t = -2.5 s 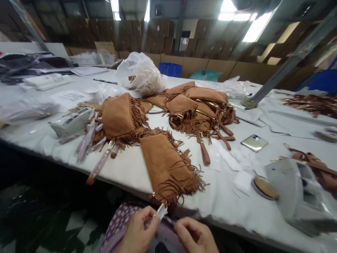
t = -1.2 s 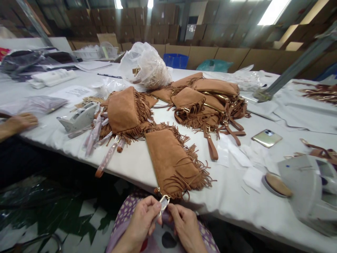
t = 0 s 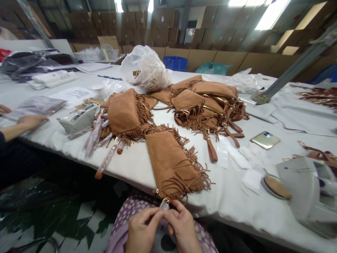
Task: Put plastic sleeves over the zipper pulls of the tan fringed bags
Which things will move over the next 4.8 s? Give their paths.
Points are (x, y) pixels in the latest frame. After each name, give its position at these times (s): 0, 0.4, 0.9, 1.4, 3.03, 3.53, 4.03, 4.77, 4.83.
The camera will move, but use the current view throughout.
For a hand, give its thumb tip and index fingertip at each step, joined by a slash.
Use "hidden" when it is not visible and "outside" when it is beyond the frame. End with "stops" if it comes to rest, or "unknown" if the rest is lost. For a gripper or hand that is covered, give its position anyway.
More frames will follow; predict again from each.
long clear plastic sleeve: (164, 209) (163, 236) (160, 237) hidden hidden hidden hidden hidden hidden
small translucent plastic sleeve: hidden hidden hidden hidden hidden hidden (266, 176) (209, 174) (208, 174)
left hand: (163, 211)/(164, 212) (155, 193)/(161, 201) (156, 189)/(157, 190) (162, 187)/(166, 186) unknown
right hand: (164, 206)/(166, 200) (173, 209)/(173, 199) (171, 206)/(168, 198) (182, 200)/(179, 198) (286, 179)/(290, 190) (271, 169)/(276, 172) (266, 163)/(266, 168) (209, 176)/(207, 175) (208, 176)/(206, 176)

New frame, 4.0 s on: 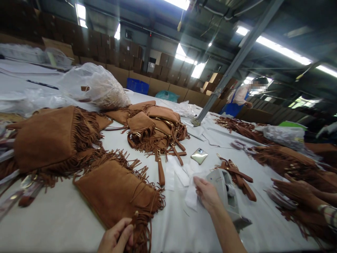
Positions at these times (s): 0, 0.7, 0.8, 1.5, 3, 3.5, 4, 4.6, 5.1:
small translucent plastic sleeve: (194, 188) (147, 203) (146, 203) (141, 211) outside outside outside outside outside
left hand: (133, 223)/(135, 232) (133, 225)/(136, 235) (133, 226)/(135, 236) (132, 232)/(130, 231) (113, 251)/outside (112, 244)/outside outside outside (107, 247)/outside
right hand: (193, 177)/(194, 181) (146, 205)/(146, 204) (145, 206)/(145, 205) (130, 228)/(129, 227) (126, 251)/(119, 241) outside/(118, 246) (118, 245)/(117, 244) (113, 248)/outside outside/(109, 251)

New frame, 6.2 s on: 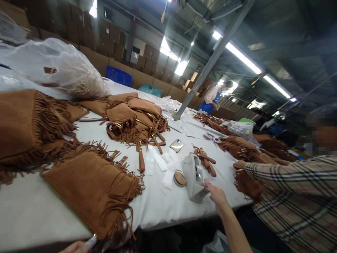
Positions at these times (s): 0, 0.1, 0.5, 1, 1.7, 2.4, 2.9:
right hand: (205, 180)/(203, 185) (204, 180)/(202, 184) (211, 191)/(209, 193) (195, 212)/(194, 216) (88, 234)/(92, 252) (89, 236)/outside (98, 246)/outside

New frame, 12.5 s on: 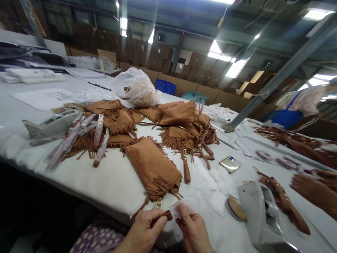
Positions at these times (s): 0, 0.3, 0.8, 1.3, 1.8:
long clear plastic sleeve: (182, 207) (181, 206) (176, 215) (172, 216) (171, 215)
left hand: (167, 217)/(173, 221) (167, 216)/(172, 223) (166, 205)/(161, 213) (169, 212)/(159, 217) (168, 208)/(157, 212)
right hand: (179, 203)/(174, 211) (182, 204)/(175, 210) (172, 214)/(169, 222) (176, 209)/(173, 223) (183, 206)/(175, 222)

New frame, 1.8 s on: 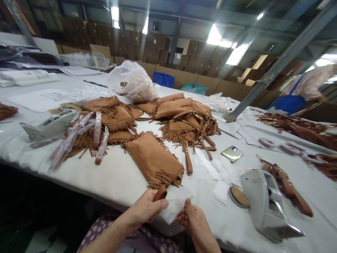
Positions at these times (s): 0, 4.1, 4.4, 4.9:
long clear plastic sleeve: (175, 206) (129, 230) (115, 231) (112, 241)
left hand: (172, 200)/(161, 204) (117, 206)/(125, 226) (121, 232)/(118, 244) (120, 227)/(110, 246)
right hand: (186, 197)/(179, 213) (138, 221)/(129, 213) (137, 222)/(135, 213) (139, 202)/(138, 207)

